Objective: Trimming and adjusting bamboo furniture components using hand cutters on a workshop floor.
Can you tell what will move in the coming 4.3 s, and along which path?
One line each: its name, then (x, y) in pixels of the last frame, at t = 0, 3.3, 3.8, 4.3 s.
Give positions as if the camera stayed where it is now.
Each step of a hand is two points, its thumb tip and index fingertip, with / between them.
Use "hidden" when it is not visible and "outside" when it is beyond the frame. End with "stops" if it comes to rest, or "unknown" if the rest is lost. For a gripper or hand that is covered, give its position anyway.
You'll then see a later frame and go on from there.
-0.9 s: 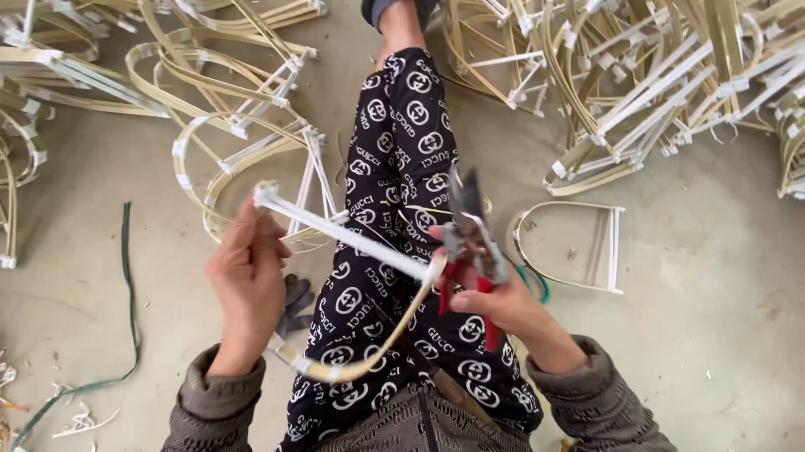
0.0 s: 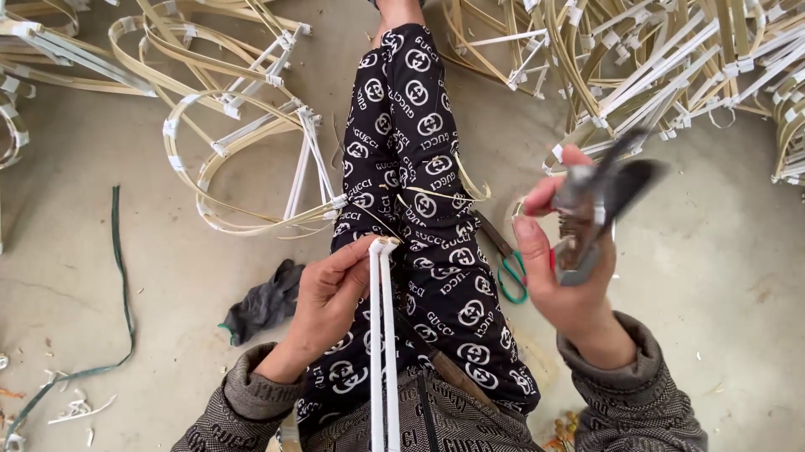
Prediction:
red-handled pruning shears: (584, 220) hidden hidden (396, 240)
U-shaped bamboo frame with white crossbars: (239, 157) (239, 157) (250, 156) (212, 120)
left hand: (373, 264)/(386, 240) (291, 192)/(300, 180) (265, 215)/(268, 179) (214, 183)/(217, 170)

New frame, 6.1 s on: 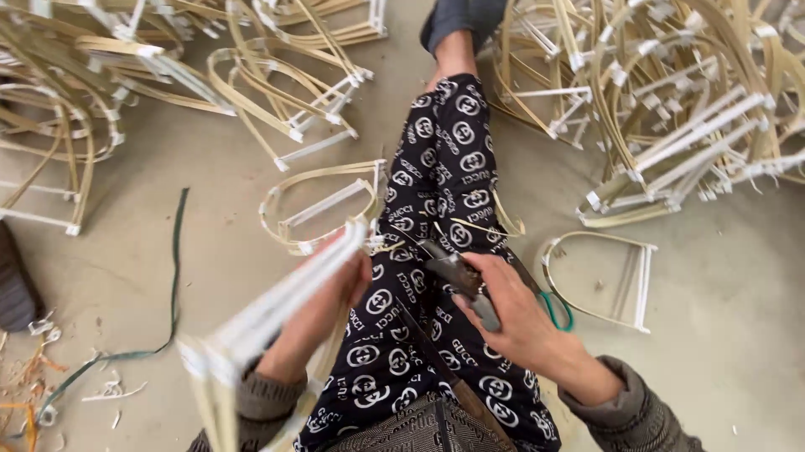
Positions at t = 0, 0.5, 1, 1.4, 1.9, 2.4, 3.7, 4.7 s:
red-handled pruning shears: (468, 286) (456, 307) (454, 310) (468, 306) (451, 313) (488, 283) (477, 324) (491, 311)
U-shaped bamboo frame with white crossbars: (277, 345) (400, 369) (411, 374) (399, 379) (408, 387) (393, 376) (391, 380) (387, 379)
left hand: (354, 254)/(369, 237) (402, 304)/(416, 285) (410, 305)/(425, 290) (404, 305)/(417, 285) (411, 315)/(426, 295) (386, 288)/(399, 265) (416, 312)/(433, 303) (411, 306)/(430, 289)
right hand: (465, 299)/(467, 256) (458, 318)/(455, 281) (461, 314)/(458, 280) (463, 321)/(459, 272) (467, 338)/(457, 274) (472, 287)/(479, 275) (470, 343)/(466, 330) (478, 330)/(478, 302)

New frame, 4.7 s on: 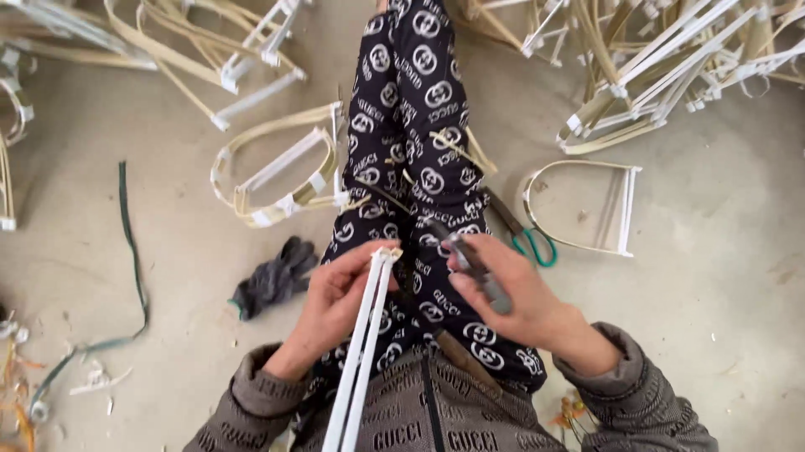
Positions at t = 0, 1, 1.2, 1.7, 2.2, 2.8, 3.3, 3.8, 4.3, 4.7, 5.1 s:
red-handled pruning shears: (465, 261) (429, 229) (444, 215) (425, 228) (425, 228) (425, 228) (425, 228) (425, 228) (416, 215) (414, 214) (468, 196)
U-shaped bamboo frame with white crossbars: (361, 349) (365, 346) (249, 298) (360, 189) (415, 180) hidden hidden hidden hidden hidden hidden
U-shaped bamboo frame with white crossbars: (277, 169) (277, 169) (277, 169) (277, 169) (277, 169) (283, 170) (396, 194) (352, 311) (286, 294) (342, 296) (314, 308)
left hand: (378, 269)/(396, 248) (372, 263)/(387, 245) (290, 203)/(304, 181) (269, 231)/(263, 167) (347, 292)/(356, 269) (271, 236)/(266, 211) (268, 358)/(284, 351) (329, 252)/(341, 211) (344, 236)/(352, 216) (366, 263)/(378, 243) (334, 262)/(348, 231)
right hand: (452, 286)/(449, 256) (434, 249)/(436, 232) (429, 239)/(451, 191) (448, 218)/(437, 197) (448, 201)/(429, 188) (534, 155)/(510, 137) (389, 200)/(366, 204) (362, 247)/(349, 245) (395, 279)/(392, 259) (423, 255)/(420, 183) (457, 224)/(451, 188)

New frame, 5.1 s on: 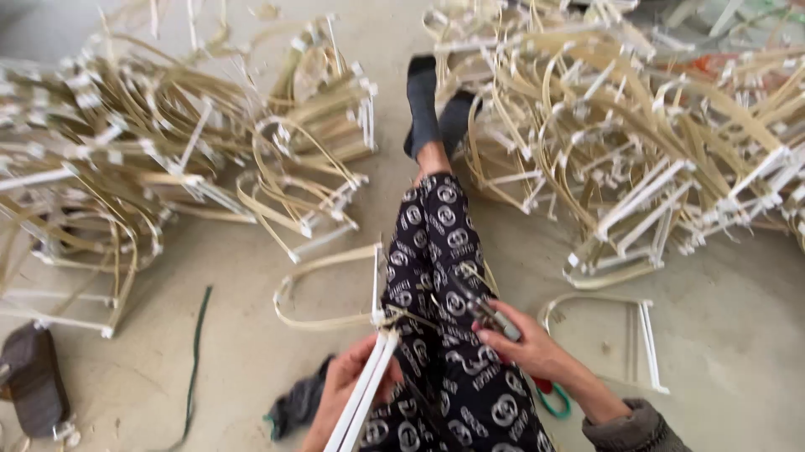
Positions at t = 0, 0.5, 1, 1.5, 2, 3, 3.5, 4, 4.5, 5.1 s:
red-handled pruning shears: (493, 320) (461, 350) (505, 340) (451, 350) (452, 354) (455, 342) (437, 372) (537, 285) (445, 354) (473, 362)
U-shaped bamboo frame with white crossbars: (365, 392) (412, 413) (406, 408) (406, 417) (416, 379) (388, 343) (362, 386) (391, 406) (290, 363) (409, 283)
left hand: (382, 360)/(395, 337) (413, 356)/(426, 341) (411, 346)/(423, 330) (410, 352)/(423, 333) (419, 354)/(434, 348) (311, 352)/(336, 311) (388, 329)/(390, 303) (390, 336)/(399, 310) (303, 287)/(304, 267) (366, 342)/(354, 270)
right hand: (483, 338)/(478, 311) (466, 358)/(462, 321) (475, 358)/(464, 325) (467, 382)/(454, 317) (459, 373)/(449, 327) (423, 337)/(420, 327) (411, 366)/(407, 344) (495, 297)/(507, 251) (452, 382)/(452, 301) (456, 284)/(443, 271)

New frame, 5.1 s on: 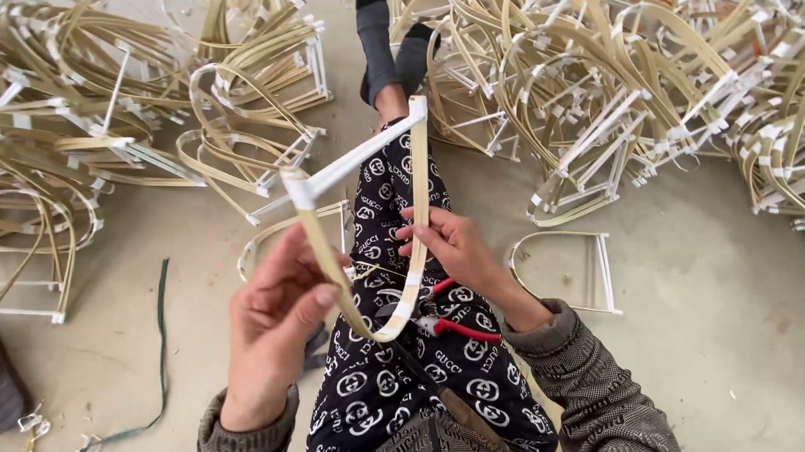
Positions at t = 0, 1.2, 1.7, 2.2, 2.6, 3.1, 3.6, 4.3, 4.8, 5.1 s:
U-shaped bamboo frame with white crossbars: (367, 226) (342, 279) (351, 286) (342, 290) (363, 282) (300, 252) (209, 234) (264, 222) (249, 239) (267, 226)
wooden-handled knife: (440, 392) (440, 392) (440, 392) (440, 392) (440, 392) (440, 392) (429, 364) (404, 366) (403, 368) (442, 342)
left hand: (324, 288)/(304, 216) (312, 247)/(316, 243) (347, 265)/(359, 251) (314, 255)/(337, 255) (279, 229)/(293, 200) (221, 262)/(249, 215) (212, 279)/(203, 261) (330, 307)/(328, 299) (330, 312)/(328, 307) (303, 318)/(316, 308)
right hand: (419, 226)/(406, 215) (397, 310)/(388, 306) (395, 314)/(384, 309) (396, 314)/(383, 312) (376, 303)/(359, 298) (396, 320)/(387, 305) (399, 350)/(384, 304) (384, 327)/(339, 289) (370, 345)/(346, 301) (398, 302)/(397, 262)

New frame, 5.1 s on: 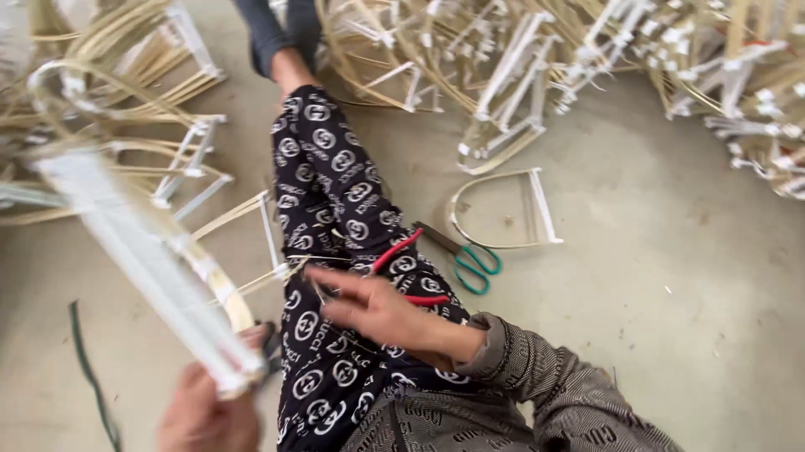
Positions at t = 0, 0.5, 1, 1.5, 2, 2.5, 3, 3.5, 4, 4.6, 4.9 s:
U-shaped bamboo frame with white crossbars: (157, 270) (250, 321) hidden hidden hidden hidden hidden hidden hidden hidden hidden
U-shaped bamboo frame with white crossbars: (233, 245) (233, 245) (217, 262) (190, 257) (286, 290) (245, 358) (307, 400) (376, 403) (324, 384) (274, 365) (279, 376)
wooden-handled knife: (384, 342) (395, 378) (395, 378) (395, 378) (395, 378) (395, 378) (395, 378) (395, 378) (395, 378) (395, 378) (357, 372)
left hand: (233, 356)/(245, 341) (173, 337)/(180, 304) (267, 318)/(252, 290) (175, 332)/(181, 320) (223, 380)/(252, 359) (231, 284)/(236, 249) (288, 315)/(296, 293) (369, 377)/(379, 374) (381, 366)/(385, 356) (291, 348)/(272, 309) (271, 345)/(269, 314)
right hand: (326, 315)/(315, 272) (350, 307)/(343, 315) (412, 187)/(393, 170) (353, 259)/(335, 254) (347, 252)/(327, 238) (309, 298)/(289, 286) (336, 310)/(320, 295) (375, 372)/(399, 363) (410, 378)/(414, 375) (386, 335)/(359, 321) (384, 354)/(363, 338)

